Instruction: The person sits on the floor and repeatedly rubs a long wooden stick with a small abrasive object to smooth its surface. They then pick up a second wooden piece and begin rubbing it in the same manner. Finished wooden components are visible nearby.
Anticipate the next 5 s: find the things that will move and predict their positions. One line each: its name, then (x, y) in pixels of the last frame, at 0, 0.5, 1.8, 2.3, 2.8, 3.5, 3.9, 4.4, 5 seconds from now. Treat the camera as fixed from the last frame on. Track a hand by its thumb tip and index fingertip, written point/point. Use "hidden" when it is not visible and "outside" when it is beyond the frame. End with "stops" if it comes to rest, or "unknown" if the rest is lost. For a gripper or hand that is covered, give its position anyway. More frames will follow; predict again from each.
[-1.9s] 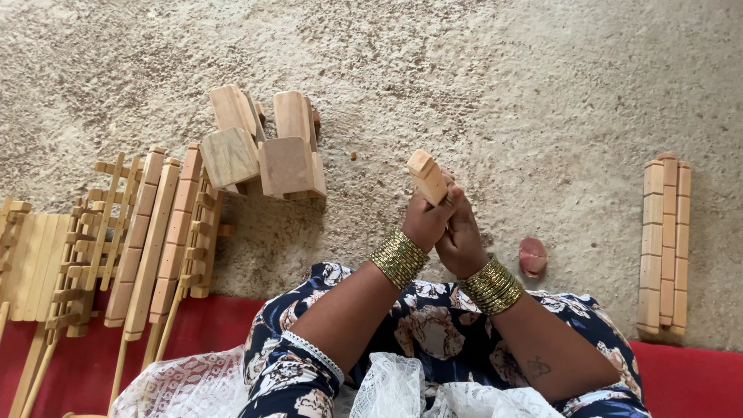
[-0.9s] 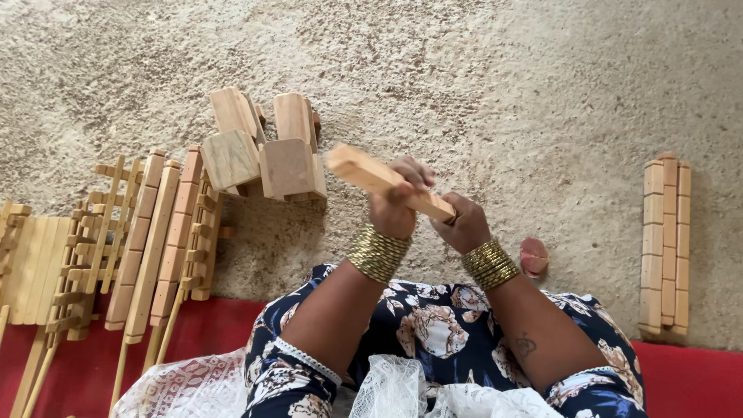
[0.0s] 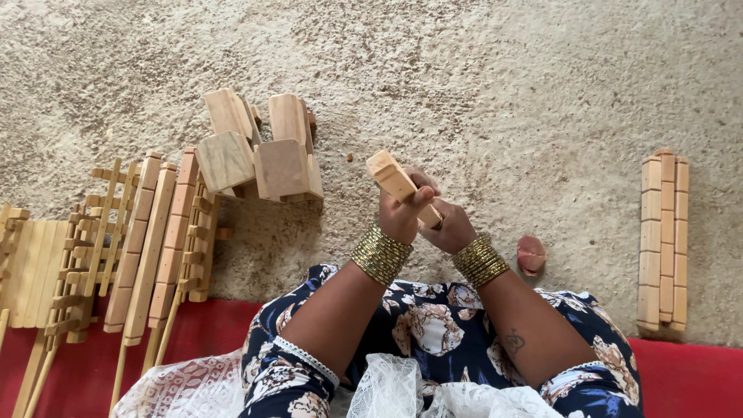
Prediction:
long notched wooden stick: (404, 188) (414, 158) (411, 158) (398, 153) (366, 181) (405, 192) (408, 177) (408, 177) (425, 178)
left hand: (431, 190)/(426, 196) (437, 171)/(426, 163) (435, 171)/(423, 165) (425, 167)/(420, 168) (387, 173)/(380, 169) (441, 199)/(431, 191) (435, 181)/(428, 177) (433, 182)/(427, 178) (446, 183)/(437, 179)
right hand: (420, 226)/(425, 212) (427, 214)/(431, 206) (424, 218)/(428, 208) (421, 207)/(424, 201) (435, 210)/(441, 200) (411, 218)/(414, 203) (418, 211)/(420, 199) (421, 212)/(421, 204) (420, 206)/(421, 194)

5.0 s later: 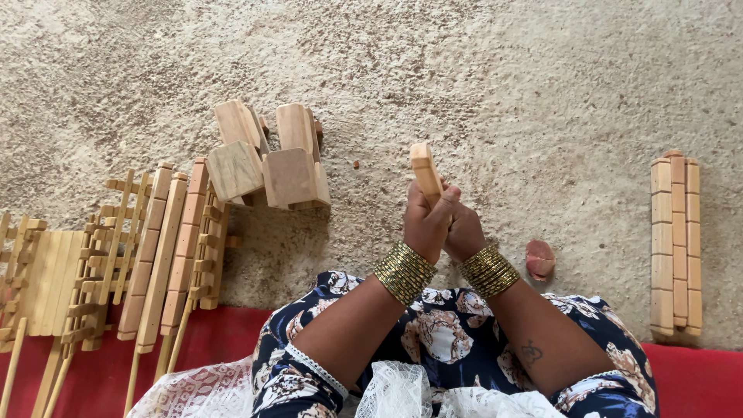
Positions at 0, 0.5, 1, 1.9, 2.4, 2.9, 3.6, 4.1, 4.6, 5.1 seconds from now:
long notched wooden stick: (431, 183) (423, 182) (428, 227) (416, 204) (434, 213) (348, 151) (355, 136) (345, 139) stops
small folded sandpaper piece: hidden (448, 224) hidden hidden (444, 221) (441, 211) (440, 218) (440, 223) (432, 236) (433, 238)
left hand: (452, 188)/(443, 184) (439, 184)/(435, 183) (456, 218)/(448, 223) (432, 193)/(425, 200) (427, 204)/(423, 207) (389, 156)/(414, 174) (359, 146)/(376, 145) (352, 144)/(355, 143) stops
right hand: (427, 211)/(428, 199) (429, 214)/(430, 211) (430, 208)/(432, 211) (437, 195)/(443, 190) (424, 207)/(438, 208) (432, 195)/(443, 196) (421, 214)/(415, 193) (432, 215)/(420, 210) (416, 225)/(414, 224) (422, 226)/(416, 231)

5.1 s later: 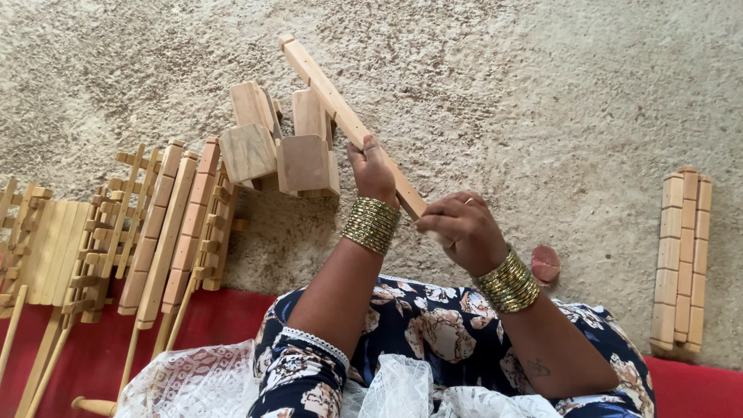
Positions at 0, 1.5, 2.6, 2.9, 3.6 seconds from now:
long notched wooden stick: (356, 131) (385, 143) (446, 185) (421, 170) (415, 162)
small folded sandpaper piece: (440, 237) (447, 226) (440, 210) (438, 206) (445, 214)
left hand: (367, 141)/(368, 138) (383, 144)/(392, 147) (436, 171)/(452, 183) (410, 161)/(430, 176) (404, 157)/(421, 169)
right hand: (429, 224)/(423, 228) (441, 218)/(431, 215) (441, 190)/(439, 177) (427, 216)/(421, 203) (439, 211)/(432, 198)

